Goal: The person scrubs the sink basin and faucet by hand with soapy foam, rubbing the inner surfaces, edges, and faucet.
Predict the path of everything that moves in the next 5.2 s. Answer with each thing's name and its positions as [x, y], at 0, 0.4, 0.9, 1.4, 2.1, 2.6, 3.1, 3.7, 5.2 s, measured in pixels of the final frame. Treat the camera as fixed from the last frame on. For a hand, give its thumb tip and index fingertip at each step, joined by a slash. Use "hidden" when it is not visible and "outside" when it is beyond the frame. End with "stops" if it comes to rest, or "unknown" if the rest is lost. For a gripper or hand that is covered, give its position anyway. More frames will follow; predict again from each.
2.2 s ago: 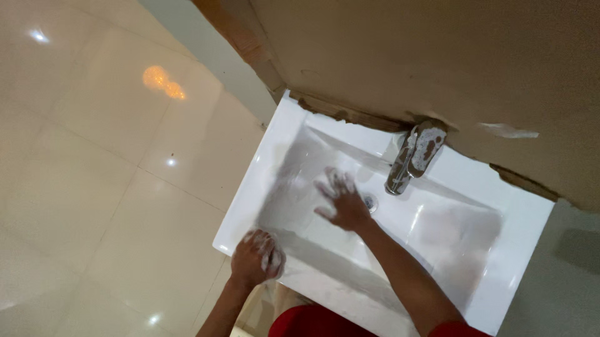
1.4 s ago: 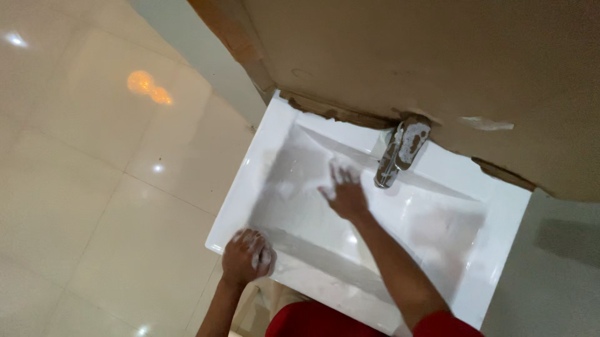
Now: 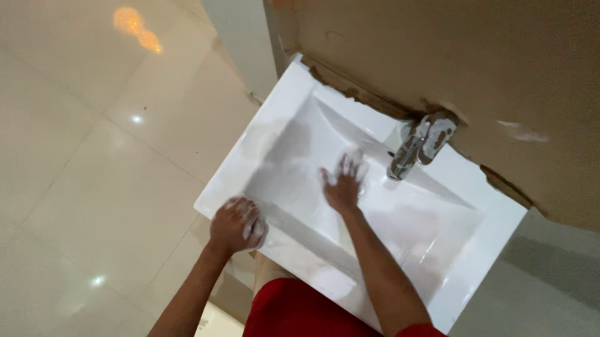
left hand: [258, 219]/[257, 211] [260, 221]/[256, 212] [255, 221]/[251, 209] [252, 218]/[249, 211] [265, 188]/[253, 150] [310, 159]/[326, 136] [297, 241]/[300, 228] [272, 230]/[267, 214] [365, 288]/[360, 279]
right hand: [320, 173]/[340, 155] [269, 123]/[295, 101] [259, 145]/[259, 124] [285, 91]/[283, 85] [274, 145]/[281, 117] [338, 261]/[340, 258] [355, 262]/[357, 284] [357, 277]/[354, 269] [430, 178]/[430, 167]

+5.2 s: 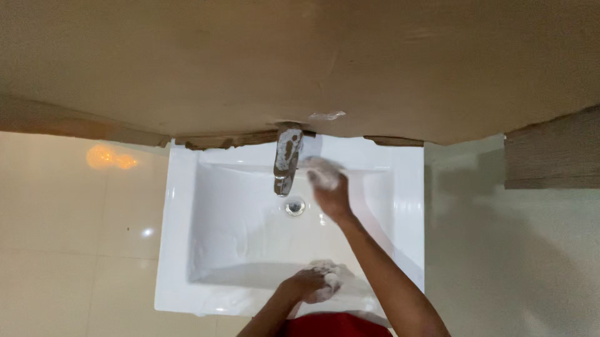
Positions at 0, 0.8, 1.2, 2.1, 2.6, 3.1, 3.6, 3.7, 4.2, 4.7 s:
left hand: [330, 288]/[330, 279] [287, 251]/[279, 227] [264, 180]/[249, 156] [302, 297]/[299, 277] [250, 292]/[239, 287] [237, 307]/[229, 287] [224, 321]/[220, 300] [210, 304]/[204, 293] [225, 298]/[213, 280] [281, 315]/[279, 280]
right hand: [307, 173]/[306, 162] [318, 184]/[329, 149] [381, 213]/[405, 181] [343, 308]/[370, 319] [268, 302]/[267, 285] [275, 311]/[293, 302] [261, 315]/[276, 301] [282, 301]/[296, 295] [298, 286]/[314, 284] [320, 281]/[334, 299]

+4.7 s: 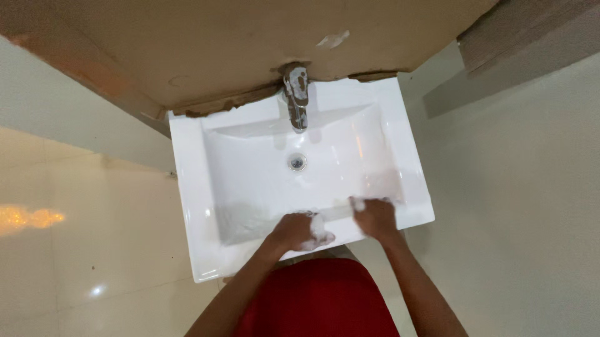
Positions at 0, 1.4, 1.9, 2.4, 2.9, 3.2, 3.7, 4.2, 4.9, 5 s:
left hand: [329, 233]/[316, 210] [274, 211]/[259, 206] [271, 236]/[258, 230] [270, 233]/[252, 230] [268, 230]/[249, 225] [269, 231]/[253, 225] [266, 229]/[252, 224] [258, 233]/[245, 224] [223, 165]/[208, 142] [226, 160]/[213, 139]
right hand: [351, 200]/[364, 217] [335, 170]/[325, 145] [296, 165]/[292, 138] [238, 171]/[242, 144] [220, 186]/[221, 158] [232, 159]/[242, 145] [174, 160]/[192, 134] [180, 185]/[178, 184] [259, 233]/[269, 230] [285, 222]/[305, 235]

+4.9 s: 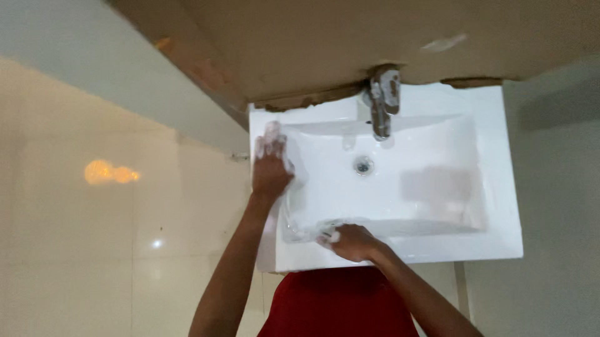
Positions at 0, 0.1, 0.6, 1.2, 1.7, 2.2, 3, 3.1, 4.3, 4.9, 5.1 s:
left hand: [292, 165]/[281, 141] [296, 161]/[287, 138] [354, 233]/[347, 229] [366, 249]/[351, 225] [390, 241]/[375, 225] [404, 243]/[389, 245] [351, 220]/[329, 200] [350, 207]/[333, 185] [414, 165]/[413, 138] [421, 173]/[424, 149] [438, 159]/[422, 136]
right hand: [321, 239]/[328, 236] [349, 232]/[365, 247] [415, 226]/[414, 227] [388, 220]/[395, 228] [387, 235]/[389, 237] [413, 232]/[416, 234] [362, 169]/[373, 154] [356, 181]/[361, 166] [449, 211]/[450, 210] stops

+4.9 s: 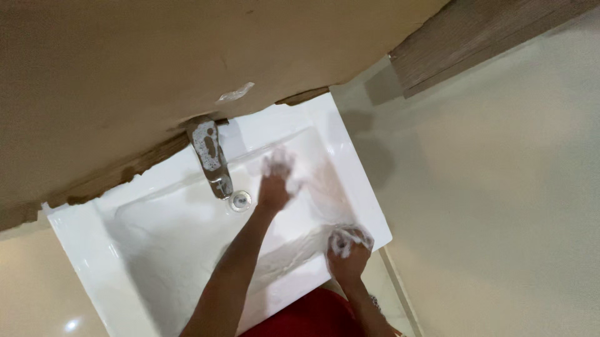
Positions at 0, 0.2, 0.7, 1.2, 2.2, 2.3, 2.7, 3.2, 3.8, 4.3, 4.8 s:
left hand: [309, 194]/[305, 168] [320, 175]/[299, 154] [287, 183]/[286, 157] [224, 217]/[210, 190] [233, 334]/[225, 308] [245, 336]/[239, 309] [270, 322]/[261, 295] [319, 298]/[306, 276] [339, 277]/[325, 255] [237, 304]/[224, 303] [153, 310]/[109, 307]
right hand: [334, 237]/[335, 233] [333, 234]/[334, 232] [337, 235]/[336, 234] [318, 242]/[324, 239] [261, 287]/[285, 291] [246, 318]/[272, 311] [339, 266]/[347, 246] [371, 258]/[364, 252] [346, 206]/[360, 174] [343, 181]/[354, 159] [337, 211]/[360, 197]

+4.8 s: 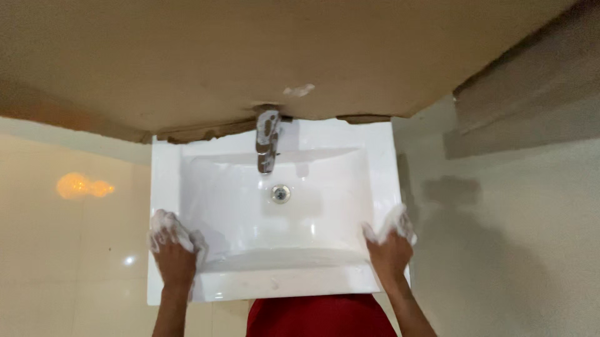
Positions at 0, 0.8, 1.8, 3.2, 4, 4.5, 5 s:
left hand: [193, 237]/[169, 218] [187, 245]/[154, 224] [237, 281]/[224, 277] [206, 300]/[210, 267] [199, 224]/[151, 214] [225, 216]/[210, 196] [291, 268]/[286, 269]
right hand: [363, 225]/[390, 223] [377, 249]/[402, 268] [247, 275]/[257, 277] [339, 296]/[349, 264] [384, 219]/[396, 231] [351, 195]/[361, 161] [331, 261]/[332, 260]

